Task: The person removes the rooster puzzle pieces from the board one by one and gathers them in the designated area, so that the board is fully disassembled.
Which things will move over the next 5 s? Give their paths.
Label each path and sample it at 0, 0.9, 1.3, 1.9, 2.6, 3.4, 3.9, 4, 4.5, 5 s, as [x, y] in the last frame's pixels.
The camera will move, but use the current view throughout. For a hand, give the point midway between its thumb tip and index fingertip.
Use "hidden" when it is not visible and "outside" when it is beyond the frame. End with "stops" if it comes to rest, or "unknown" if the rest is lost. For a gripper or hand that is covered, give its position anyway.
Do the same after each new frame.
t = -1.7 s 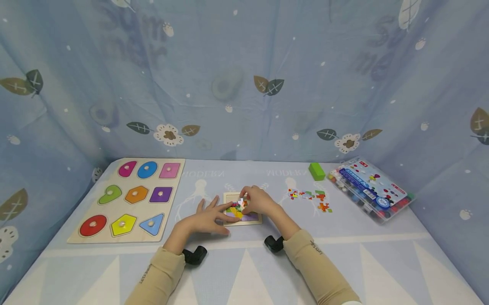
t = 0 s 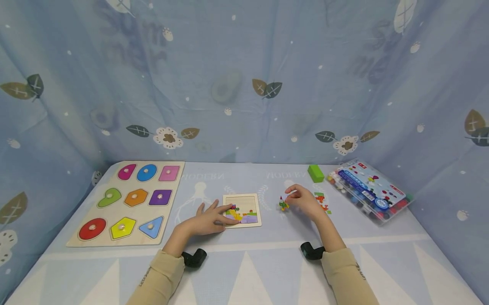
green, red and white puzzle piece: [283, 205] [311, 210] stops
dark purple and yellow puzzle piece: [233, 209] [233, 209] [233, 209] [233, 209] [233, 209] [233, 209] [232, 208] [232, 209] [247, 205] [279, 203]
left hand: [228, 226] [228, 226] [228, 226] [226, 222] [220, 213] [220, 213] unknown
right hand: [284, 197] [309, 206] [310, 206] [300, 196] [245, 204] [231, 211] [231, 208] [231, 208] [247, 201] [281, 198]

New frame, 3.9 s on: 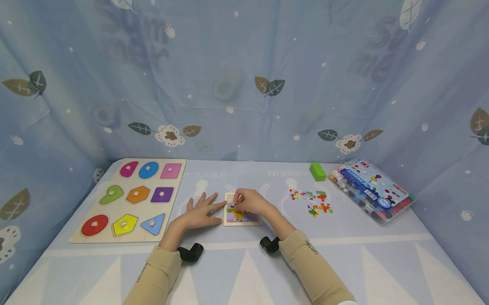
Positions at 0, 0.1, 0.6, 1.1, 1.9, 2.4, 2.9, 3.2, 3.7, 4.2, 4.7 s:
dark purple and yellow puzzle piece: [233, 207] [233, 207] [249, 203] [280, 201] [296, 208] stops
lavender corner puzzle piece with green stripe: [252, 218] [252, 218] [252, 218] [252, 218] [252, 218] [252, 218] [252, 218] [251, 216] [251, 216] [254, 214] [274, 208]
right hand: [232, 207] [233, 206] [249, 200] [282, 197] [299, 205] [289, 201] [252, 215] [251, 217] [251, 217] [253, 210] [272, 205]

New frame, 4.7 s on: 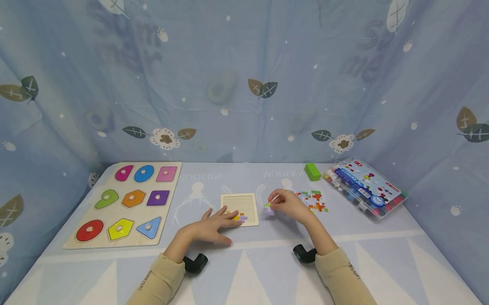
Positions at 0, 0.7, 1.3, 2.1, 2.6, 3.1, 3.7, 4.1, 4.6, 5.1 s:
lavender corner puzzle piece with green stripe: [269, 208] [304, 204] [325, 218] stops
yellow-orange and lavender puzzle piece: [240, 218] [240, 218] [240, 218] [240, 218] [240, 218] [240, 218] [237, 216] [245, 211] [268, 206] [294, 215]
right hand: [268, 205] [304, 199] [321, 213] [313, 199] [275, 196] [244, 213] [239, 218] [246, 211] [270, 206] [296, 215]

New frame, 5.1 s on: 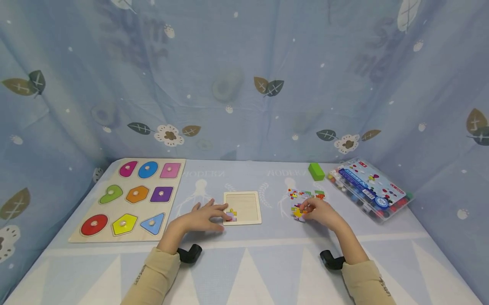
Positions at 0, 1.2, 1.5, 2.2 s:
yellow-orange and lavender puzzle piece: [298, 214] [309, 218] stops
right hand: [300, 214] [273, 200] [250, 205] [230, 216]

